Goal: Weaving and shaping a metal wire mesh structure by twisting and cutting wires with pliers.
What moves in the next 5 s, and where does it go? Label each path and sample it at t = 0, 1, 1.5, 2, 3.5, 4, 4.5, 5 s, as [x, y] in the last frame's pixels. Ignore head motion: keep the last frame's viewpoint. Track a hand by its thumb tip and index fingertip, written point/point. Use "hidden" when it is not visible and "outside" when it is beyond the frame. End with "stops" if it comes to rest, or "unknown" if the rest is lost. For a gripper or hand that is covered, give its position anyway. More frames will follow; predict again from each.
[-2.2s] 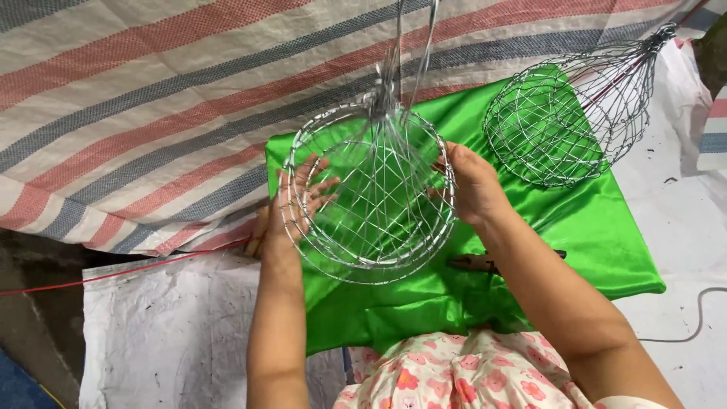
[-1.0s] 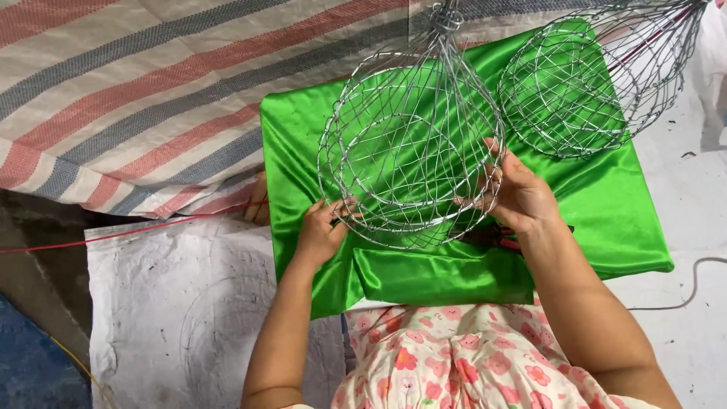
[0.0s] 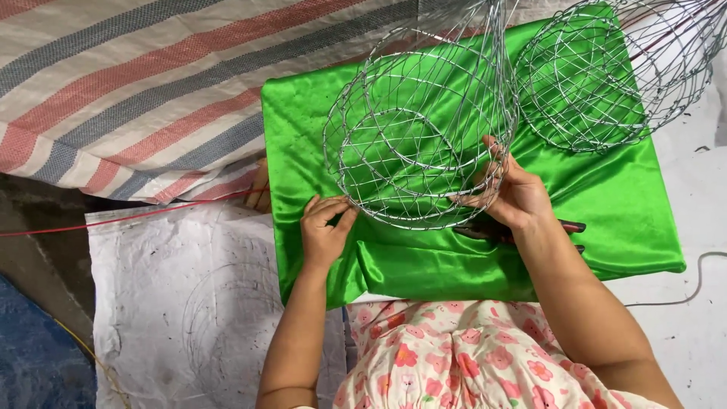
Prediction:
silver wire mesh basket: [425, 123] [419, 117] [481, 102] [457, 146] [402, 152] stops
left hand: [359, 210]/[355, 208] [372, 214]/[368, 215] [436, 292]/[427, 292] [329, 217]/[330, 209] [343, 97]/[361, 75] [381, 111]/[397, 83] [378, 109]/[394, 80] [364, 100]/[378, 67]
right hand: [504, 156]/[490, 136] [497, 165]/[484, 141] [547, 155]/[539, 124] [542, 168]/[520, 136] [412, 203]/[462, 118] [413, 199]/[458, 118] [417, 181]/[450, 117] [413, 191]/[457, 119]

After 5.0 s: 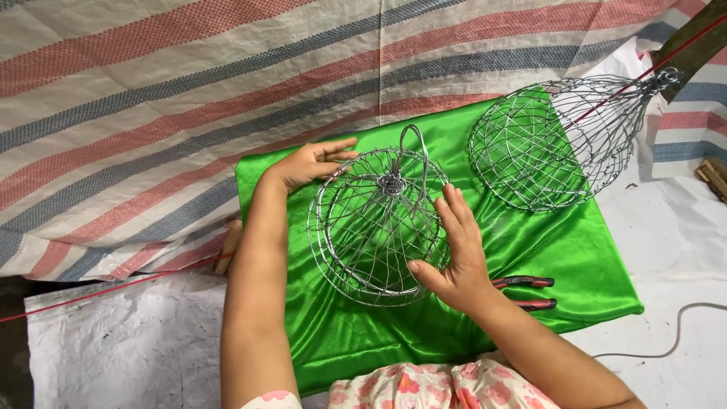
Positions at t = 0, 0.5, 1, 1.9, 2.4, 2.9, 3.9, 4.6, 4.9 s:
silver wire mesh basket: [382, 223] [382, 220] [391, 227] [394, 231] [390, 220] [388, 220] [387, 224] [380, 215] [378, 218]
left hand: [343, 170]/[353, 139] [350, 208]/[362, 113] [423, 230]/[415, 178] [342, 221]/[357, 140] [304, 182]/[339, 159] [312, 181]/[338, 166] [290, 246]/[303, 207] [286, 251]/[294, 213] [286, 253]/[293, 216]
right hand: [402, 263]/[436, 197] [387, 267]/[429, 183] [386, 257]/[409, 200] [461, 258]/[479, 182] [464, 228]/[450, 166] [457, 223]/[445, 165] [453, 161]/[422, 148] [454, 135]/[419, 136] [441, 147]/[412, 143]

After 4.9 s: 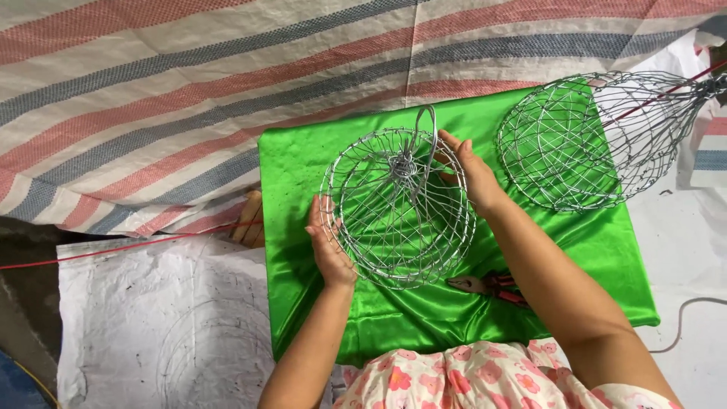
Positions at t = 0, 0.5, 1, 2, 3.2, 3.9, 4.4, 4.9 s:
silver wire mesh basket: [398, 204] [416, 190] [421, 176] [449, 172] [402, 158] [403, 157] [402, 155] [415, 144]
red and black pliers: [492, 285] [492, 285] [492, 285] [492, 285] [492, 285] [486, 289] [486, 286] [523, 320]
left hand: [304, 230]/[313, 195] [279, 223]/[301, 172] [304, 207]/[328, 175] [304, 200]/[342, 168] [412, 245]/[345, 221] [407, 247]/[343, 221] [395, 252]/[350, 216] [377, 250]/[376, 194]
right hand: [469, 139]/[440, 132] [522, 114]/[470, 128] [549, 143]/[492, 131] [542, 174]/[493, 170] [498, 238]/[504, 202] [493, 304]/[493, 274] [489, 300]/[496, 280] [524, 337]/[500, 321]

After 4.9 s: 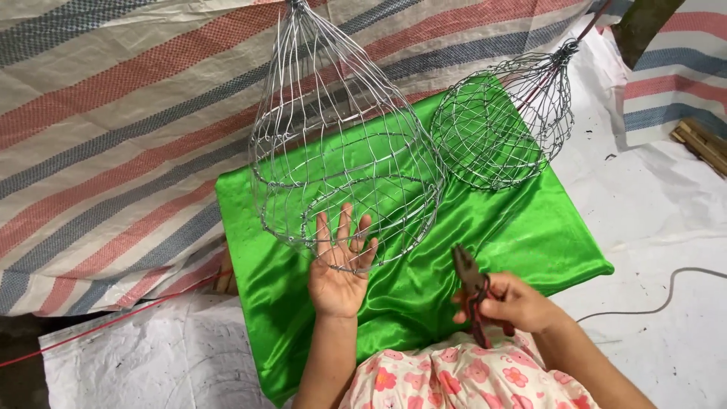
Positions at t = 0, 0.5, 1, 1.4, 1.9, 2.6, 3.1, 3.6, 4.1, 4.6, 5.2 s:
silver wire mesh basket: [344, 157] [345, 161] [360, 171] [364, 170] [365, 170] [363, 172] [354, 176] [348, 175] [357, 163] [361, 161] [348, 163]
red and black pliers: [473, 290] [469, 290] [461, 265] [458, 267] [460, 268] [461, 275] [465, 287] [454, 287] [453, 282] stops
left hand: [328, 257]/[323, 208] [329, 263]/[320, 207] [336, 270]/[320, 213] [337, 269]/[325, 213] [342, 269]/[328, 214] [342, 276]/[327, 217] [339, 277]/[316, 215] [328, 253]/[308, 205] [329, 234]/[315, 195] [337, 233]/[318, 196] [332, 234]/[310, 199]
right hand: [483, 307]/[462, 299] [470, 317]/[445, 294] [456, 284]/[440, 271] [454, 289]/[441, 280] [453, 291]/[437, 273] [449, 307]/[440, 299] [452, 302]/[446, 295] [450, 303]/[448, 293] [446, 308]/[438, 299] [441, 305]/[433, 298] [451, 304]/[444, 299]

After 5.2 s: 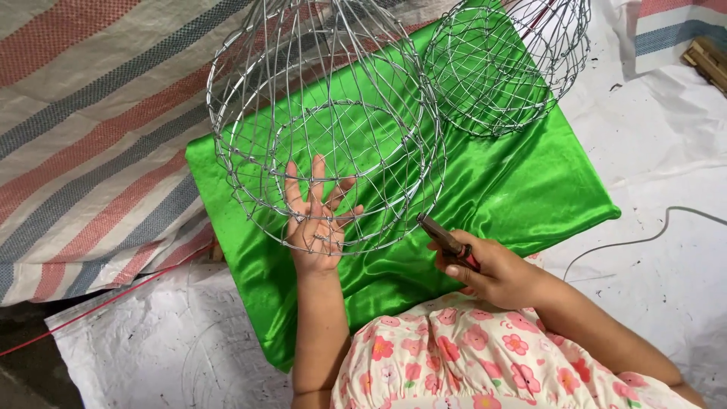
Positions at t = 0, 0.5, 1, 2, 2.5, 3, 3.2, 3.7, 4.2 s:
silver wire mesh basket: [327, 119] [318, 120] [331, 120] [327, 123] [299, 117] [334, 128] [333, 129] [331, 121] [332, 115]
red and black pliers: [452, 247] [457, 243] [462, 234] [463, 237] [472, 237] [466, 234] [464, 234] [458, 236] [489, 232]
left hand: [316, 203]/[289, 164] [312, 206]/[282, 166] [318, 207]/[290, 164] [310, 218]/[264, 171] [302, 210]/[273, 167] [313, 210]/[297, 165] [313, 208]/[298, 165] [298, 203]/[274, 152] [309, 198]/[292, 155]
right hand: [449, 269]/[442, 263] [456, 270]/[446, 264] [455, 257]/[448, 233] [458, 258]/[458, 242] [463, 261]/[460, 253] [458, 255]/[454, 233] [455, 255]/[451, 234] [453, 258]/[451, 242] [485, 259]/[477, 237]

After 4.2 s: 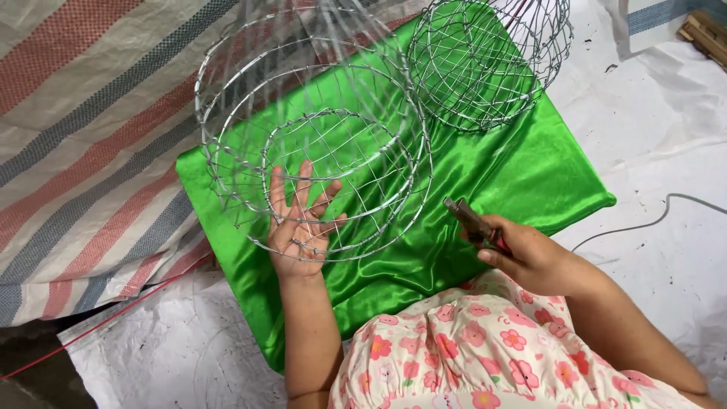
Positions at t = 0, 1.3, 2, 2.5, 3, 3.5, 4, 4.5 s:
silver wire mesh basket: [314, 125] [307, 156] [284, 160] [294, 158] [316, 159] [295, 165] [310, 165] [314, 171]
red and black pliers: [479, 228] [451, 238] [455, 219] [453, 218] [444, 226] [459, 229] [448, 221] [449, 228]
left hand: [298, 209]/[279, 167] [309, 221]/[288, 178] [300, 215]/[295, 176] [299, 210]/[307, 175] [312, 212]/[323, 180] [297, 214]/[309, 177] [305, 211]/[320, 176] [299, 214]/[314, 178]
right hand: [477, 255]/[469, 234] [447, 254]/[437, 256] [454, 247]/[445, 234] [456, 240]/[444, 214] [442, 245]/[436, 230] [461, 252]/[452, 232] [451, 243]/[441, 221] [453, 249]/[444, 227]

